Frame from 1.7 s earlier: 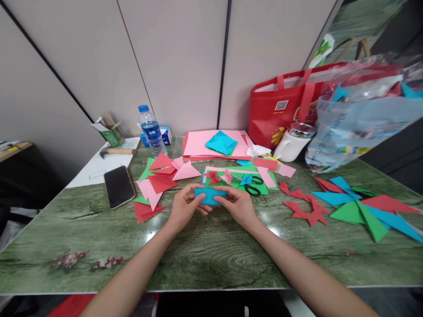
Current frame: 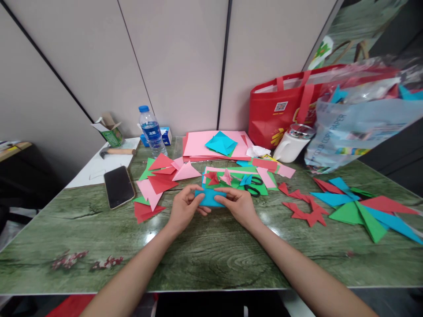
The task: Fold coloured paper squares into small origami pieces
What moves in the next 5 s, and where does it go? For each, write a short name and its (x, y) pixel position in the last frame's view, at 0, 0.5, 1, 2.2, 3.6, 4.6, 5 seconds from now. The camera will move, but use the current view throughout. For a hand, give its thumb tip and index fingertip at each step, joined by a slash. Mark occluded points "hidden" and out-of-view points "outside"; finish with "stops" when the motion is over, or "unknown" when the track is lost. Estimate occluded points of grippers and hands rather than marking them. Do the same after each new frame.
blue folded origami paper: (210, 198) (211, 200) (211, 204) (211, 207) (212, 204) stops
left hand: (206, 195)/(202, 190) (207, 198)/(204, 192) (208, 201)/(212, 198) (209, 203)/(214, 202) (209, 200)/(208, 206) (205, 197)/(205, 202) (206, 197)/(205, 203)
right hand: (215, 198)/(214, 191) (215, 198)/(213, 194) (213, 202)/(210, 196) (212, 204)/(210, 198) (209, 207)/(213, 204) (214, 200)/(216, 201) (215, 199)/(219, 203)

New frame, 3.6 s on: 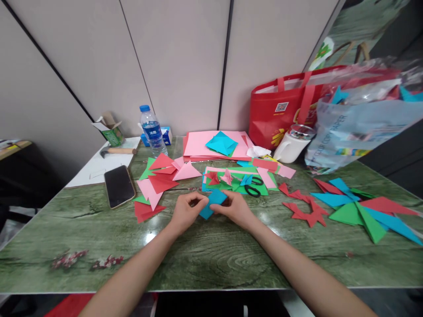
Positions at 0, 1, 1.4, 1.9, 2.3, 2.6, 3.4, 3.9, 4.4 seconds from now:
left hand: (210, 200)/(209, 206) (206, 197)/(205, 202) (206, 197)/(206, 202) (205, 195)/(203, 201) (212, 205)/(209, 208) (210, 199)/(204, 210) (208, 199)/(205, 198) (214, 202)/(210, 194) (207, 194)/(201, 199)
right hand: (209, 207)/(213, 204) (214, 200)/(217, 201) (216, 199)/(219, 202) (210, 205)/(215, 211) (216, 195)/(218, 202) (212, 198)/(217, 207) (206, 216)/(203, 194) (210, 207)/(207, 188) (214, 198)/(210, 195)

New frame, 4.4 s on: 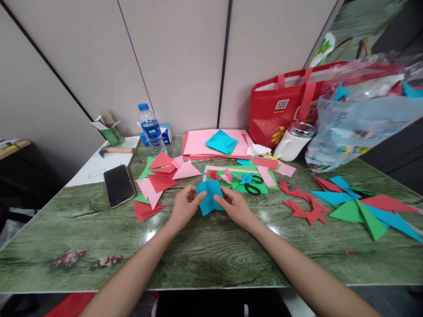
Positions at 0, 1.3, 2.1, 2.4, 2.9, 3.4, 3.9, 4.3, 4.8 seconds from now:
blue folded origami paper: (210, 197) (216, 194) (225, 192) (225, 191) (225, 191) (232, 186) (227, 189) (223, 198) (218, 194)
left hand: (206, 193)/(201, 197) (209, 195)/(203, 202) (209, 198)/(206, 187) (208, 199)/(206, 186) (205, 201)/(204, 183) (208, 203)/(212, 190) (205, 205)/(214, 190) (204, 204)/(210, 186) (214, 212)/(220, 197)
right hand: (213, 197)/(210, 194) (218, 194)/(216, 192) (219, 191)/(217, 191) (219, 192)/(216, 191) (218, 191)/(217, 190) (228, 185)/(227, 183) (223, 189)/(220, 188) (219, 193)/(215, 193) (213, 197)/(211, 195)

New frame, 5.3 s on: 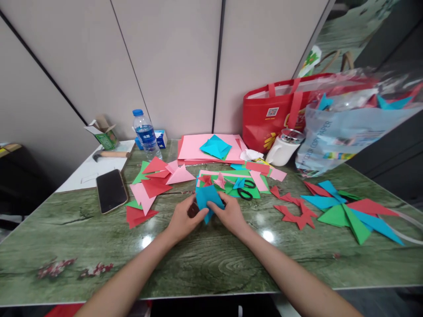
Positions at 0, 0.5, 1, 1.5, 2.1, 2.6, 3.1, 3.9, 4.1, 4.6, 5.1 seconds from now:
blue folded origami paper: (209, 201) (205, 207) (205, 207) (205, 206) (204, 198) (205, 196) (206, 197) (211, 191) (208, 196) (205, 192) (205, 194)
left hand: (207, 210)/(204, 199) (202, 203)/(205, 196) (203, 210)/(210, 202) (204, 211)/(208, 201) (203, 207)/(205, 194) (205, 210)/(205, 195) (202, 208)/(207, 194) (203, 207)/(211, 202) (207, 216)/(214, 208) (203, 204)/(191, 177) (204, 206)/(204, 197)
right hand: (209, 202)/(211, 204) (212, 201)/(211, 197) (209, 203)/(208, 200) (211, 198)/(210, 196) (207, 205)/(207, 196) (208, 202)/(207, 199) (213, 200)/(211, 193) (218, 195)/(214, 191) (217, 199)/(210, 197) (205, 209)/(207, 196) (206, 206)/(209, 196)

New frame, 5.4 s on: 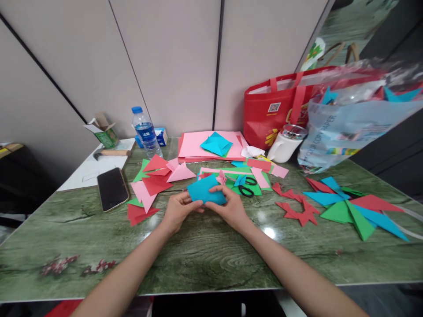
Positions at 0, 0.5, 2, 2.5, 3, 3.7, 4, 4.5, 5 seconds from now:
left hand: (204, 202)/(205, 195) (204, 202)/(203, 197) (197, 197)/(195, 191) (199, 198)/(201, 188) (199, 199)/(202, 191) (205, 204)/(204, 193) (205, 204)/(205, 197) stops
right hand: (207, 203)/(210, 193) (207, 203)/(213, 190) (216, 205)/(207, 202) (210, 204)/(206, 200) (207, 200)/(209, 201) (208, 198)/(214, 197) (208, 199)/(214, 197) (207, 202)/(211, 199) (212, 199)/(217, 190)

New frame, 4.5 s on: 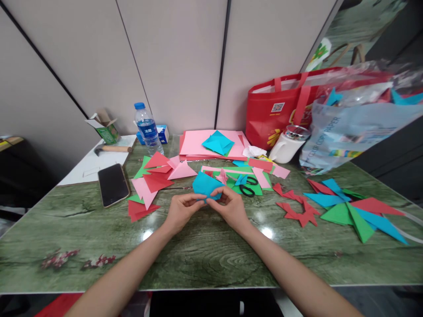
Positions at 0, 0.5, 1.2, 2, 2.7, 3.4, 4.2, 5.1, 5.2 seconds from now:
left hand: (207, 203)/(206, 198) (204, 202)/(204, 196) (196, 192)/(198, 185) (199, 196)/(202, 186) (205, 202)/(204, 188) (205, 201)/(204, 190) (206, 202)/(205, 190) (201, 199)/(200, 186) (199, 198)/(200, 188)
right hand: (208, 200)/(212, 198) (213, 197)/(218, 189) (210, 201)/(211, 195) (205, 209)/(203, 201) (209, 198)/(212, 200) (209, 198)/(212, 201) (209, 198)/(214, 196) (214, 196)/(213, 191) (217, 194)/(212, 192)

